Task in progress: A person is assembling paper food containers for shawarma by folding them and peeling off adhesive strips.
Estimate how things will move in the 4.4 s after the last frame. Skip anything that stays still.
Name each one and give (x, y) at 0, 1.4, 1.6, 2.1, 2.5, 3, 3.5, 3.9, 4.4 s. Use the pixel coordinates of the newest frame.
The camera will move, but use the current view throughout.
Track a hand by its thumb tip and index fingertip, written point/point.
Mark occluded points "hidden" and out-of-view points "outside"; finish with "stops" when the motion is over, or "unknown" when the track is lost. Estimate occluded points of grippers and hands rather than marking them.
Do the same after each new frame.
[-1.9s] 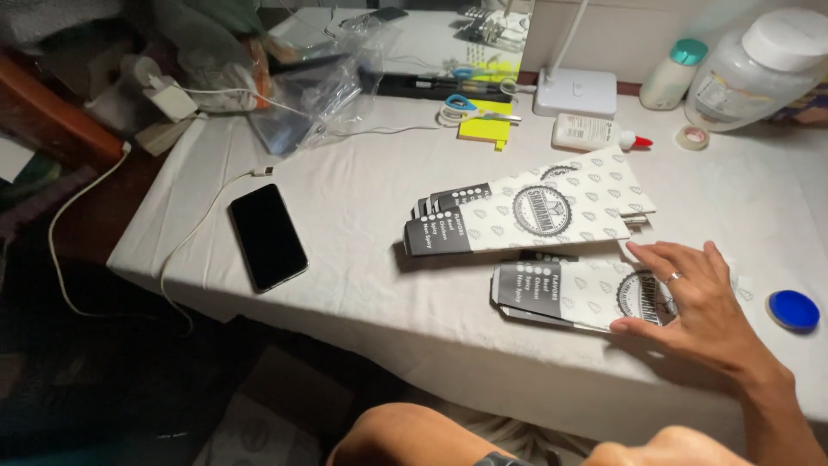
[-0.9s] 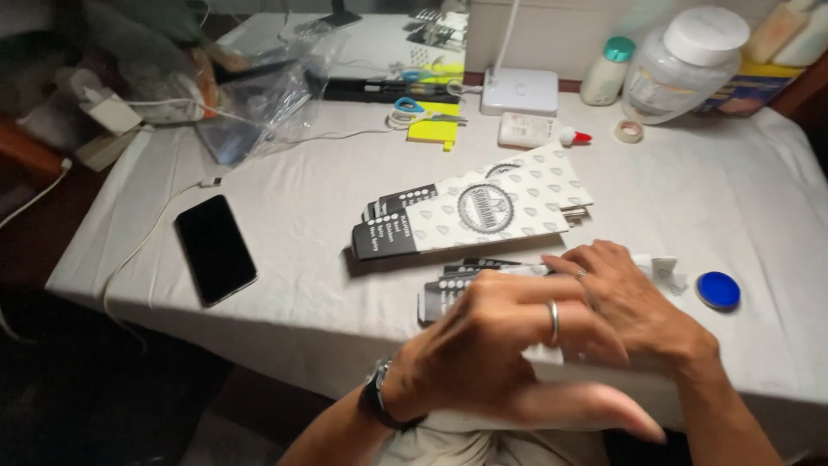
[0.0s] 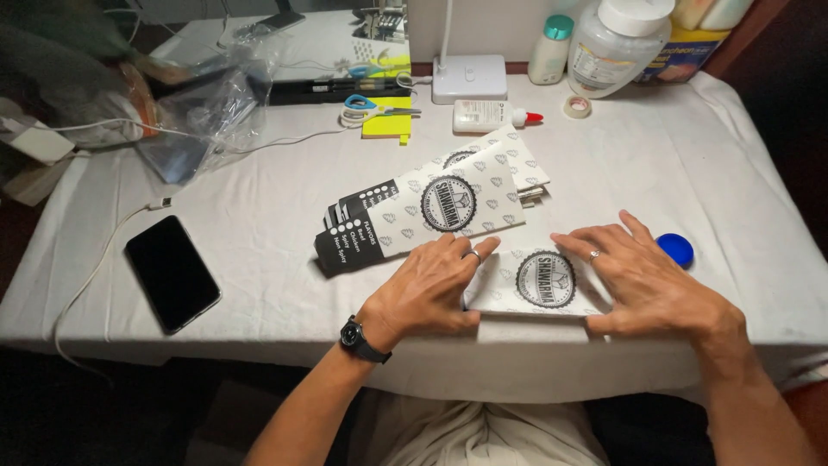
stack of printed shawarma wrappers: (528, 278) (501, 271) stops
left hand: (473, 313)/(493, 239) (518, 303)/(517, 249) (519, 304)/(519, 249) (516, 309)/(516, 255) (518, 311)/(514, 252) (505, 313)/(508, 261) (453, 338)/(451, 271) (444, 352)/(459, 288) (438, 298)/(466, 255)
right hand: (584, 325)/(552, 238) (545, 295)/(539, 243) (585, 288)/(589, 239) (530, 291)/(530, 244) (562, 293)/(564, 240) (571, 305)/(571, 242) (556, 296)/(592, 232) (498, 327)/(494, 259) (570, 324)/(534, 238)

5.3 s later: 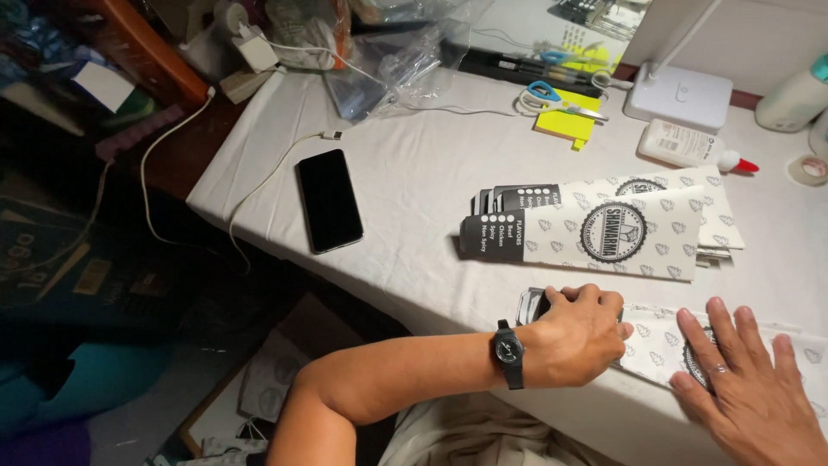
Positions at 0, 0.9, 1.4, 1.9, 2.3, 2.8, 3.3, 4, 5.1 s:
stack of printed shawarma wrappers: (657, 344) (680, 354) (803, 279) (721, 261) (653, 296) (649, 321) (654, 320) (669, 330) (677, 310)
left hand: (592, 339)/(613, 330) (611, 347)/(642, 269) (740, 331)/(726, 261) (664, 319)/(664, 308) (647, 356)/(645, 360) (578, 346)/(634, 283) (578, 333)/(606, 282) (591, 349)/(627, 282) (588, 340)/(587, 284)
right hand: (678, 379)/(684, 314) (718, 370)/(721, 350) (708, 323)/(755, 283) (746, 324)/(762, 291) (701, 333)/(695, 292) (653, 390)/(657, 282) (682, 390)/(672, 284) (737, 344)/(750, 335) (678, 361)/(693, 280)

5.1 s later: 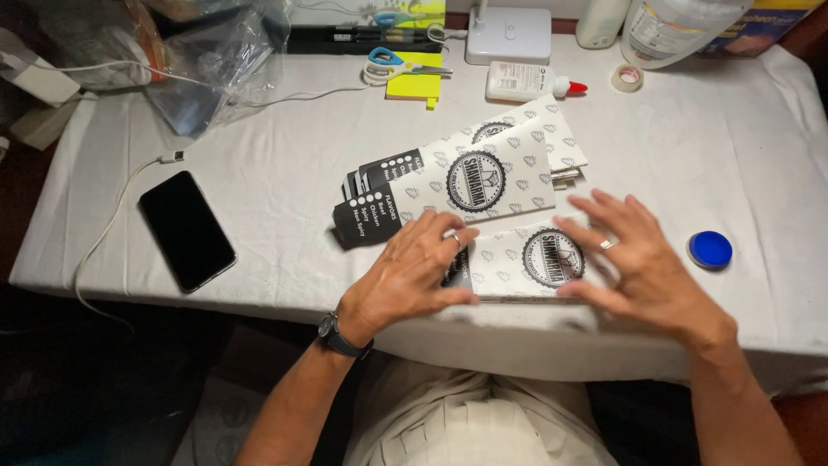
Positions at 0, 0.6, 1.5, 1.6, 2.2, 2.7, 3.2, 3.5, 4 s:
stack of printed shawarma wrappers: (520, 261) (536, 283) stops
nested bunch of folded shawarma wrappers: (450, 188) (450, 188) (521, 220) (524, 225) (523, 235) (524, 238) (538, 260) (549, 256) (763, 259)
single printed shawarma wrapper: hidden hidden hidden hidden hidden hidden (573, 192) (553, 199) (533, 249)
left hand: (481, 302)/(469, 248) (467, 244)/(459, 200) (473, 274)/(470, 218) (483, 284)/(472, 237) (488, 268)/(486, 250) (482, 268)/(469, 279) (505, 235)/(504, 228) (497, 211)/(496, 207) (502, 278)/(486, 276)
right hand: (559, 295)/(552, 218) (539, 307)/(518, 245) (626, 227)/(641, 199) (629, 237)/(642, 206) (626, 257)/(634, 238) (589, 271)/(590, 244) (558, 245)/(560, 224) (586, 241)/(593, 241) (813, 268)/(801, 246)

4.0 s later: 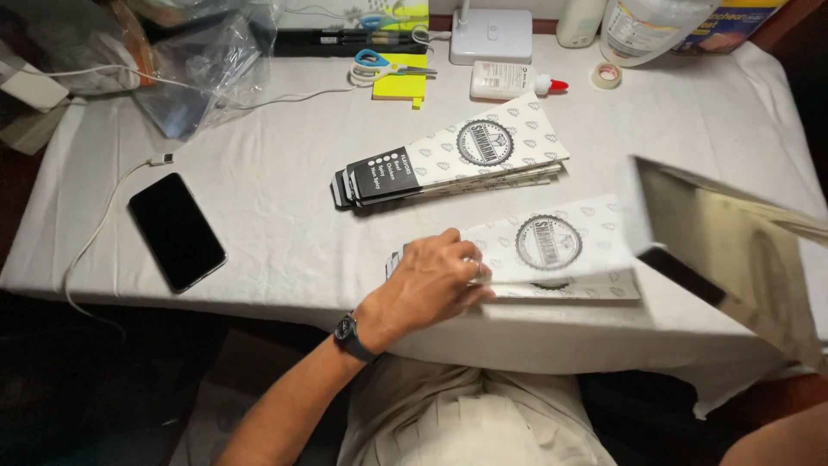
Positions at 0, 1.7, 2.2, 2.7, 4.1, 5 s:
nested bunch of folded shawarma wrappers: (737, 252) hidden (586, 250) (533, 287) (621, 291) (530, 297)
single printed shawarma wrapper: (520, 249) (521, 267) hidden hidden hidden hidden
single printed shawarma wrapper: hidden (528, 231) (523, 272) (523, 272) hidden hidden
left hand: (490, 278)/(474, 277) (490, 231)/(485, 245) (465, 223)/(457, 184) (507, 261)/(495, 255) (491, 261)/(468, 257) (515, 276)/(502, 264)

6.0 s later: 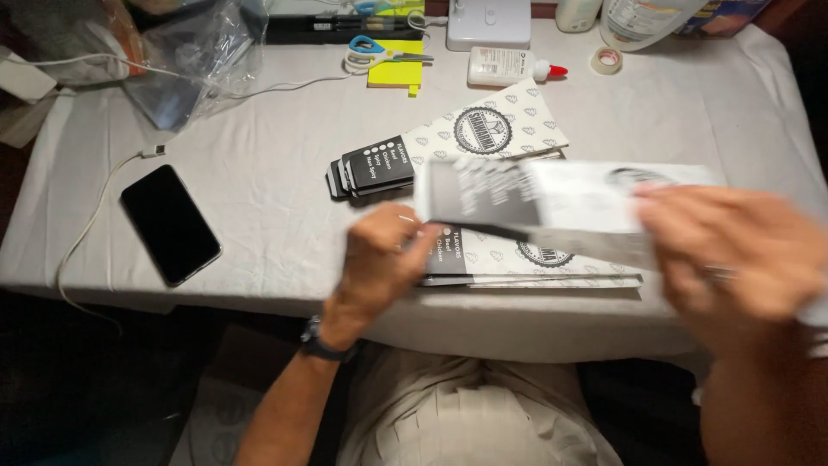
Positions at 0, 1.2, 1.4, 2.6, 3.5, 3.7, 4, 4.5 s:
nested bunch of folded shawarma wrappers: (569, 207) (507, 253) (508, 251) hidden hidden hidden hidden hidden
nested bunch of folded shawarma wrappers: (457, 137) (457, 137) (458, 144) (549, 281) (687, 340) (662, 324) (614, 342) (728, 259)
single printed shawarma wrapper: hidden hidden hidden (549, 225) (535, 236) stops
left hand: (440, 226)/(432, 235) (451, 193)/(443, 158) (435, 185)/(426, 166) (534, 240)/(523, 233) (490, 237)/(484, 245) (494, 285)/(479, 268) (469, 255)/(472, 225) (495, 264)/(488, 228)
right hand: (661, 219)/(645, 216) (513, 283)/(488, 233) (509, 287)/(488, 233) (569, 248)/(584, 217) outside/(748, 334) outside/(749, 325) (644, 342)/(642, 343) (756, 230)/(769, 224)

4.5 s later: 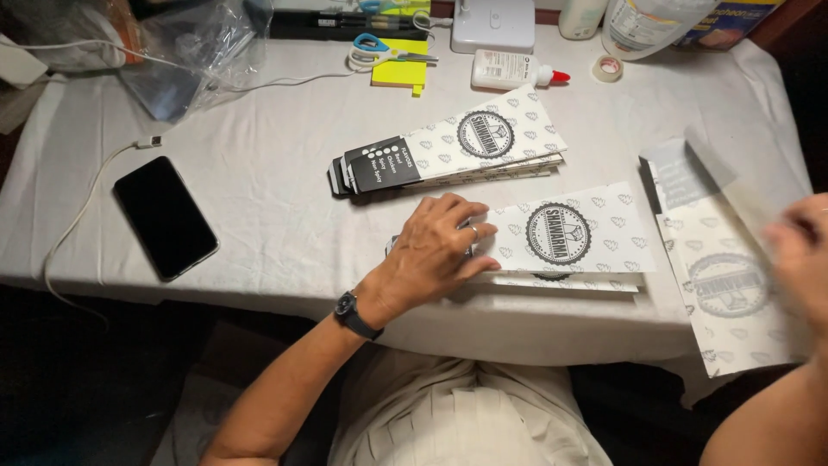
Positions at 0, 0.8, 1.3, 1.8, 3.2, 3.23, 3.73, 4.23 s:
stack of printed shawarma wrappers: (520, 281) (520, 281) (520, 281) (520, 281) (520, 281) (520, 281) (519, 252) (502, 259)
nested bunch of folded shawarma wrappers: (718, 265) (729, 252) stops
single printed shawarma wrapper: (530, 238) (523, 236) (520, 241) (524, 246) (523, 250) (523, 250) (519, 250) (503, 253)
left hand: (495, 264)/(489, 229) (516, 312)/(528, 304) (525, 316)/(526, 289) (513, 320)/(497, 284) (413, 281)/(385, 276) (426, 280)/(395, 268) (473, 292)/(495, 208) (491, 268)/(488, 217)
right hand: (745, 238)/(757, 233) (556, 265)/(555, 251) (559, 263)/(558, 254) (521, 313)/(521, 287) (625, 288)/(651, 260) (611, 290)/(644, 245) (558, 304)/(536, 205) (504, 274)/(498, 220)

